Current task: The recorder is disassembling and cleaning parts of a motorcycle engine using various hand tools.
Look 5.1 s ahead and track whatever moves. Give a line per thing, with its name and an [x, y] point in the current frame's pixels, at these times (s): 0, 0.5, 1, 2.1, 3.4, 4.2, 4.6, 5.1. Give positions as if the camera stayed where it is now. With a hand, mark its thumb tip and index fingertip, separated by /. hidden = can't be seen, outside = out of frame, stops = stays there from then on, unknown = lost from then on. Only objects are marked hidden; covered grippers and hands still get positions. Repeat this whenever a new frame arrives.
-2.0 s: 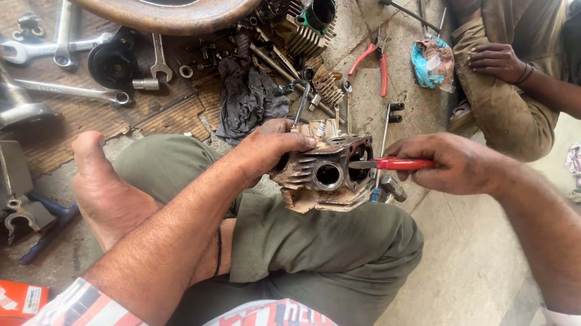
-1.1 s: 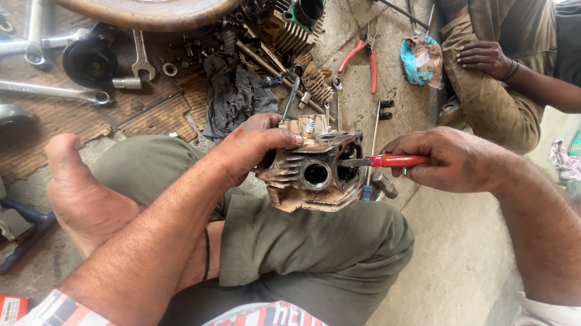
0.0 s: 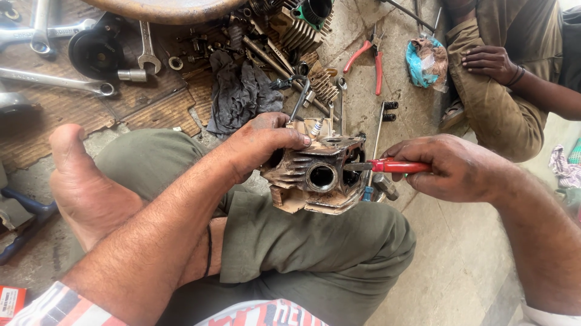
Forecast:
right hand: [411, 181]/[392, 168] [410, 181]/[393, 165] [412, 183]/[401, 175] [408, 188]/[392, 176] [404, 189]/[388, 174] [408, 187]/[389, 169] [399, 187]/[393, 172] [407, 188]/[398, 177]

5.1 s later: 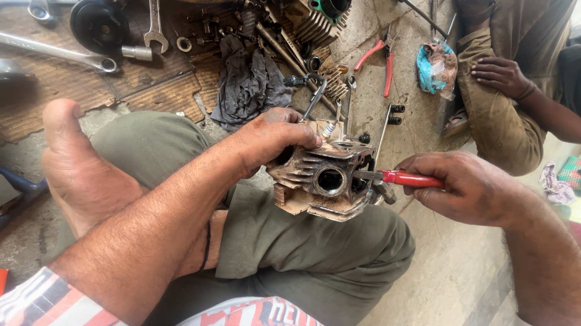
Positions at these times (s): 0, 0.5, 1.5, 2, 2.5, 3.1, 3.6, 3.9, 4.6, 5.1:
red-handled needle-nose pliers: [394, 177] [393, 177] [382, 176] [385, 178] [385, 177] [392, 175] [392, 172] [389, 175] [383, 179] [375, 180]
left hand: [315, 140]/[313, 140] [314, 138]/[313, 137] [313, 144]/[311, 131] [313, 142]/[307, 124] [314, 145]/[310, 128] [313, 137]/[315, 125] [313, 135]/[315, 126] [313, 138]/[314, 126] [312, 142]/[310, 125] [310, 150]/[308, 133]
right hand: [417, 196]/[408, 185] [413, 195]/[399, 177] [405, 198]/[394, 177] [411, 204]/[400, 179] [408, 202]/[399, 179] [419, 201]/[409, 175] [418, 198]/[408, 175] [414, 199]/[405, 177] [397, 200]/[394, 181] [392, 202]/[386, 184]

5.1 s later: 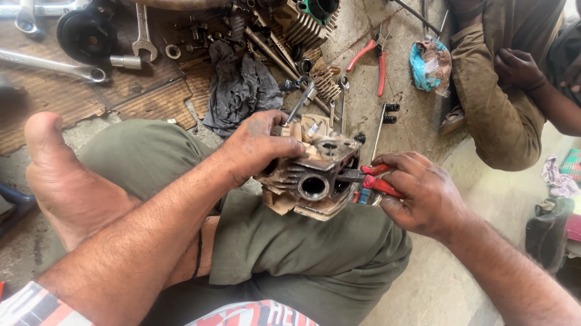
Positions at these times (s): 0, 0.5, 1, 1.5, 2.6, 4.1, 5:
finned engine cylinder head with hose: [311, 172] [313, 173] [337, 163] [354, 181] [349, 183] [355, 135] [336, 104]
red-handled needle-nose pliers: [369, 177] [359, 183] [426, 174] [411, 227] [391, 215] hidden hidden
left hand: [301, 150]/[299, 133] [301, 152]/[296, 133] [289, 143]/[308, 118] [291, 155]/[318, 117] [294, 158]/[320, 123] [304, 131]/[310, 90] [294, 111]/[290, 79]
right hand: [386, 199]/[379, 181] [378, 198]/[370, 185] [441, 195]/[434, 177] [437, 262]/[438, 233] [422, 241]/[423, 213] [336, 199]/[333, 197] [354, 116]/[353, 108]

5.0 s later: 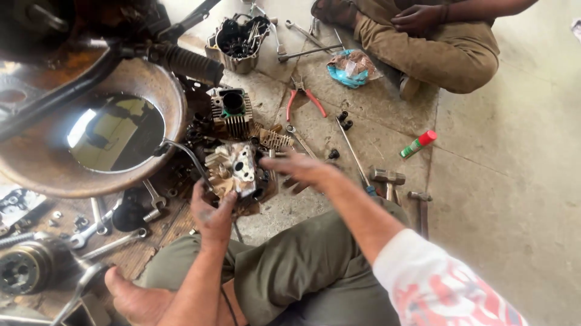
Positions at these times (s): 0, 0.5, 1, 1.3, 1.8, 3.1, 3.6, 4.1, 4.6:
finned engine cylinder head with hose: [240, 172] [259, 165] [310, 119] [312, 119] [310, 132] stops
dark grey rag: [217, 189] [217, 189] [217, 189] [217, 189] [225, 187] [255, 180] [262, 173] [245, 196] [242, 199]
left hand: [233, 192]/[218, 177] [267, 201]/[229, 172] [267, 204]/[238, 175] [265, 204]/[244, 181] [251, 203]/[232, 189] [236, 200]/[220, 157] [263, 208]/[231, 158] [227, 202]/[206, 164] [227, 188]/[213, 156]
right hand: [265, 163]/[285, 148] [265, 168]/[280, 146] [309, 125]/[330, 103] [302, 123]/[331, 94] [327, 98]/[333, 91] [259, 168]/[260, 157] [250, 157]/[253, 153] [233, 180]/[229, 184] [239, 178]/[234, 184]

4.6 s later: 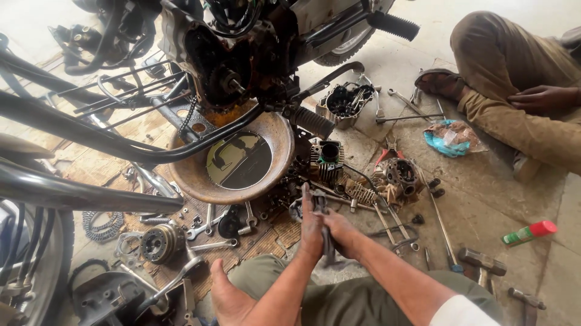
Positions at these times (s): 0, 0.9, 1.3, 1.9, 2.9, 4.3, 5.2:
dark grey rag: [321, 226] [331, 231] [329, 230] [339, 259] [352, 275] stops
ratchet wrench with extension and dark grip: [167, 288] [167, 288] [167, 288] [167, 288] [171, 323] [276, 314] outside
left hand: [314, 212]/[304, 185] [331, 205]/[320, 194] [312, 200]/[319, 202] [315, 220]/[306, 217] [207, 292]/[201, 278] outside/[280, 299] outside
right hand: [322, 207]/[316, 212] [331, 201]/[317, 213] [324, 231]/[325, 231] [337, 249]/[342, 236] [333, 251]/[337, 241] [289, 304]/[301, 292] [353, 214]/[347, 212]

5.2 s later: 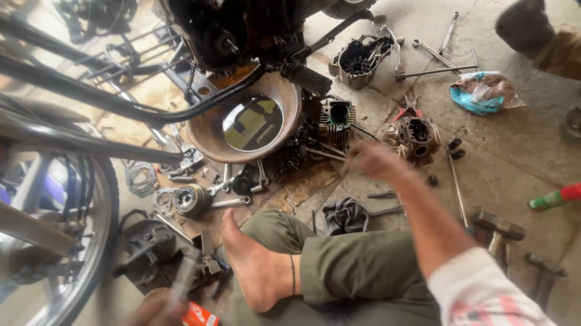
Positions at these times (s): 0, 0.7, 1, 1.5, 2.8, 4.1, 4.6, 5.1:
ratchet wrench with extension and dark grip: [182, 283] [209, 286] [312, 240] [364, 180] [366, 189] [433, 191] [508, 218] [568, 240]
chrome socket: [257, 188] [257, 188] [257, 188] hidden [290, 185] hidden hidden hidden
short steel socket: [352, 158] [292, 183] stops
left hand: [171, 303]/[174, 300] [192, 260]/[208, 255] [336, 236]/[328, 216] [266, 197]/[266, 195] [296, 199]/[294, 189] [296, 180]/[277, 146] [286, 205]/[275, 189] [293, 211]/[285, 197]
right hand: [354, 167]/[349, 166] [313, 210]/[310, 181] [349, 280]/[330, 204] [375, 191]/[365, 167] [373, 205]/[363, 169] [504, 146]/[455, 141] unknown

